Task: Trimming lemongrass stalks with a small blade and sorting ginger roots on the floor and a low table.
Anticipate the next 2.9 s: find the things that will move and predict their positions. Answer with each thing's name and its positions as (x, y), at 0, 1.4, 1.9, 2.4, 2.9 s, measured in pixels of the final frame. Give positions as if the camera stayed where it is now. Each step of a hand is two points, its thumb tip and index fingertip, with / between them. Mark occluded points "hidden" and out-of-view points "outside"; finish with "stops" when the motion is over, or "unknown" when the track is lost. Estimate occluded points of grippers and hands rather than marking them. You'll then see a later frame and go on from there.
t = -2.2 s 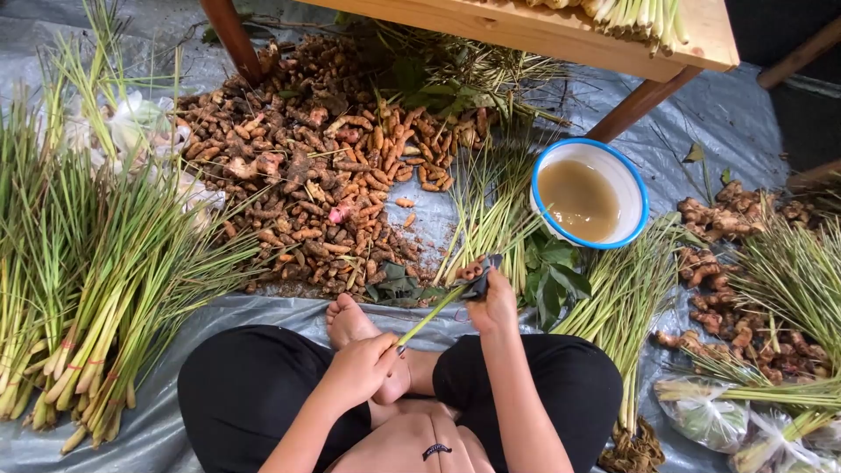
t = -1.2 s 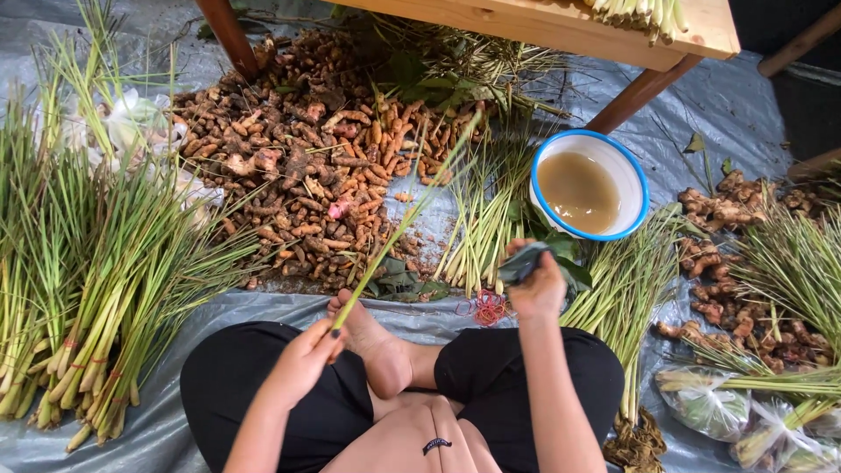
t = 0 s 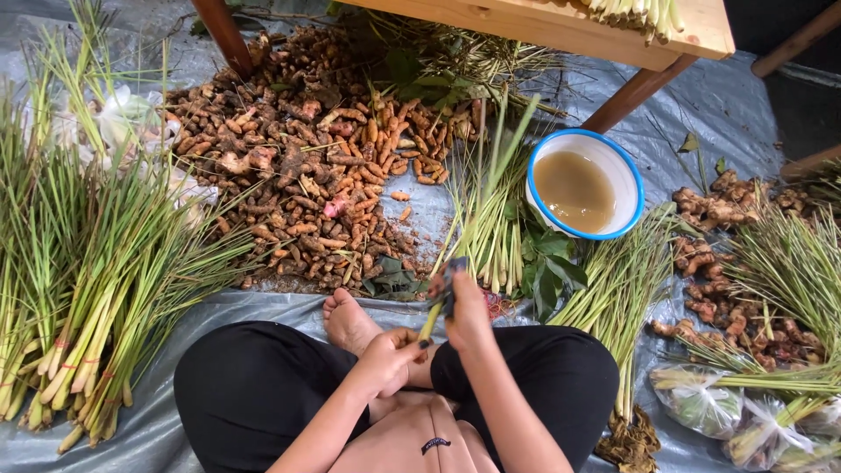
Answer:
dark grey cloth: (451, 284) (425, 317) (444, 296) (488, 266) (503, 247)
thick lemongrass stalk: (470, 231) (387, 190) (474, 258) (457, 289) (424, 312)
left hand: (424, 345)/(425, 344) (402, 295)/(411, 278) (425, 331)/(417, 323) (393, 361)/(386, 359) (352, 384)/(353, 383)
right hand: (459, 266)/(447, 271) (444, 303)/(422, 298) (451, 279)/(436, 273) (501, 247)/(494, 246) (513, 229)/(511, 226)

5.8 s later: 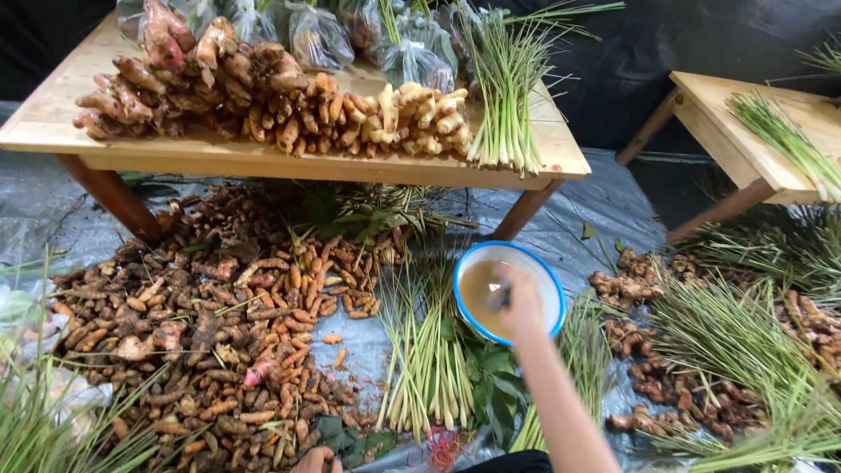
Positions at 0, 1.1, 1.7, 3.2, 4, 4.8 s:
dark grey cloth: (498, 297) (490, 369) (478, 382) (384, 418) (409, 386) (494, 335)
thin lemongrass stalk: hidden hidden hidden (397, 383) (380, 453) (273, 460)
left hand: (339, 458)/(333, 457) (391, 425)/(391, 412) (433, 382)/(426, 380) outside outside outside
right hand: (507, 267)/(503, 270) (496, 372)/(499, 372) (485, 376)/(487, 374) (401, 424)/(390, 420) (421, 384)/(413, 382) (514, 340)/(501, 329)

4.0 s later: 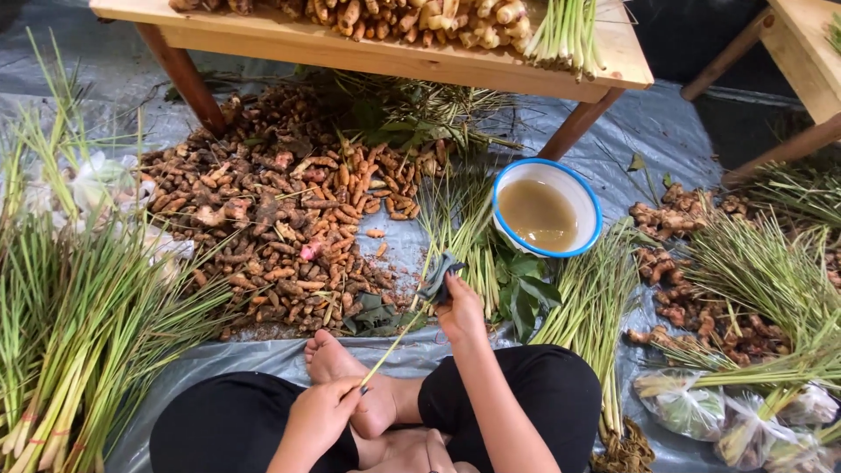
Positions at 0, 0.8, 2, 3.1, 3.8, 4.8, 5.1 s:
dark grey cloth: (440, 277) (520, 238) (423, 287) (388, 344) (419, 318) (459, 286) (494, 263)
thin lemongrass stalk: (414, 317) (323, 322) (455, 228) (332, 210) (415, 260) (437, 310) (402, 338)
left hand: (356, 397)/(363, 388) (263, 420)/(278, 410) (398, 360)/(404, 359) (375, 293)/(382, 275) (393, 323)/(402, 324) (362, 383)/(368, 386) (322, 411)/(327, 425)
right hand: (451, 276)/(444, 275) (539, 241)/(528, 234) (433, 278)/(422, 281) (394, 347)/(384, 340) (438, 314)/(427, 312) (472, 281)/(463, 274) (508, 259)/(499, 251)

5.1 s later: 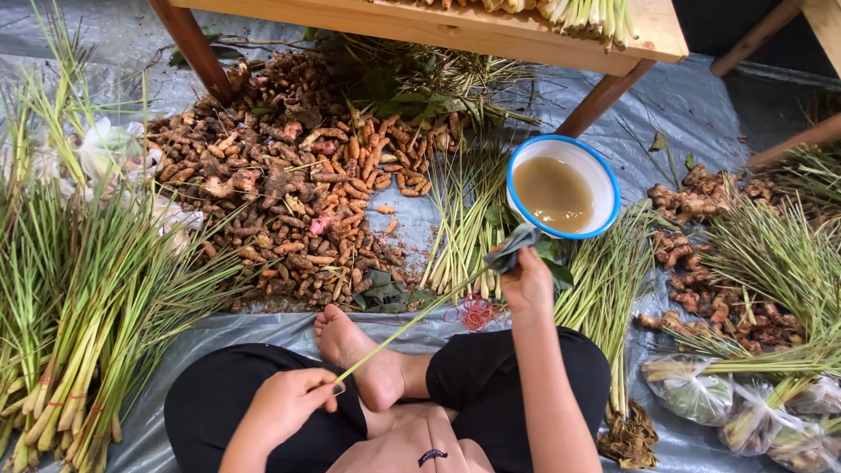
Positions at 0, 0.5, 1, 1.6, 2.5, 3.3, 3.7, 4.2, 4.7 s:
dark grey cloth: (511, 248) (481, 273) (468, 271) (412, 307) (391, 327) (430, 296) (460, 277) (521, 253) (466, 282)
thin lemongrass stalk: (414, 321) (414, 264) (481, 250) (426, 201) (289, 220) (445, 254) (447, 291) (404, 317) (441, 270)
left hand: (332, 390)/(337, 403) (360, 358)/(371, 351) (415, 355)/(421, 351) (422, 346)/(418, 345) (365, 294)/(370, 270) (398, 340)/(404, 331) (369, 371)/(374, 364) (297, 391)/(307, 387) (360, 360)/(370, 351)
right hand: (526, 245)/(517, 236) (499, 272)/(490, 262) (476, 262)/(462, 259) (418, 298)/(411, 292) (396, 334)/(385, 325) (438, 290)/(433, 286) (467, 273)/(458, 266) (541, 241)/(532, 231) (486, 280)/(474, 274)

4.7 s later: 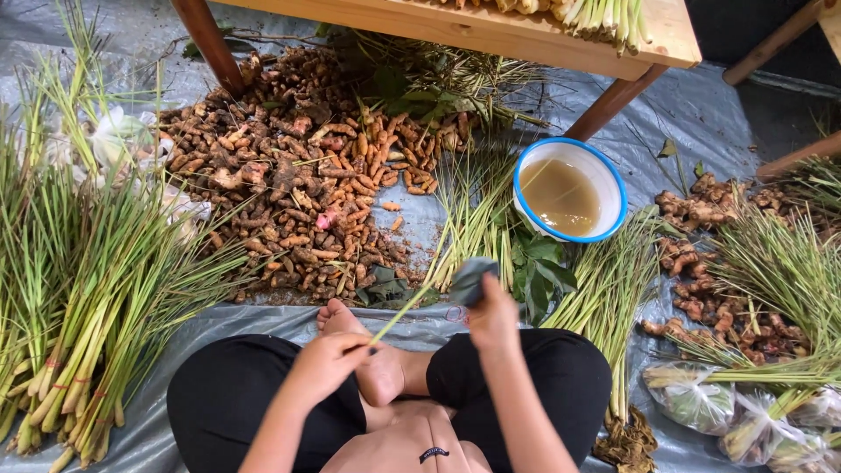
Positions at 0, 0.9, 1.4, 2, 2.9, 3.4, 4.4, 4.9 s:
dark grey cloth: (472, 280) (422, 303) (388, 327) (391, 329) (455, 287) (532, 261) (480, 267) (417, 307)
thin lemongrass stalk: (447, 267) (443, 211) (330, 204) (296, 211) (471, 275) (421, 316) (475, 271) (448, 205)
left hand: (365, 353)/(375, 345) (410, 348)/(410, 348) (383, 300)/(395, 299) (363, 295)/(377, 289) (390, 349)/(386, 362) (325, 373)/(335, 379) (399, 361)/(409, 359) (401, 349)/(410, 349)
right hand: (492, 278)/(480, 272) (428, 297)/(416, 301) (390, 334)/(382, 333) (396, 338)/(385, 329) (464, 281)/(454, 273) (547, 256)/(538, 241) (489, 256)/(479, 251) (424, 299)/(410, 298)

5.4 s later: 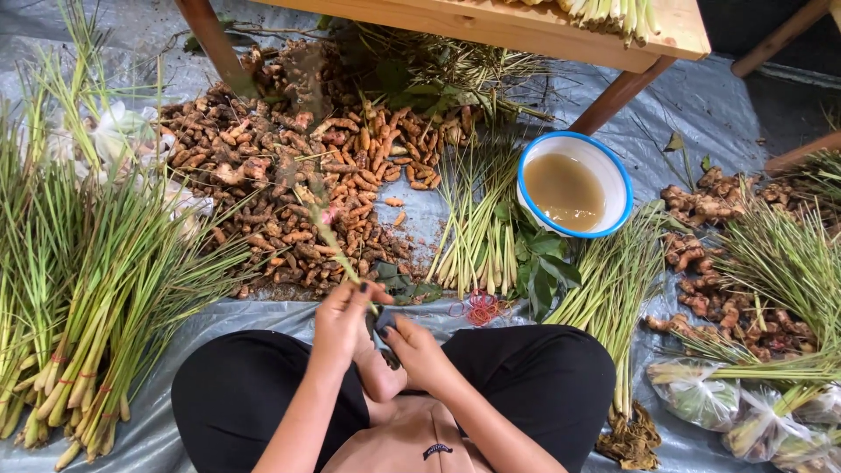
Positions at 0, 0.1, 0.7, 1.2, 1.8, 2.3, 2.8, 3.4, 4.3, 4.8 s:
dark grey cloth: (382, 331) (387, 336) (401, 325) (437, 287) (492, 270) (562, 246) (426, 300) (470, 288) (659, 62) (637, 51)
thin lemongrass stalk: (314, 213) (278, 212) (298, 208) (458, 235) (439, 307) (354, 330) (410, 167) (446, 154) outside outside
left hand: (368, 290)/(380, 288) (345, 278)/(357, 276) (370, 294)/(380, 292) (405, 330)/(408, 329) (353, 373)/(347, 375) (286, 393)/(291, 394) (414, 295)/(412, 297) (419, 287)/(417, 264) unknown
right hand: (388, 333)/(382, 336) (393, 340)/(389, 345) (406, 334)/(397, 329) (452, 279)/(438, 274) (505, 259)/(498, 249) (581, 239)/(573, 228) (434, 300)/(424, 301) (456, 306)/(451, 292) (645, 74)/(645, 70) (639, 65)/(644, 61)

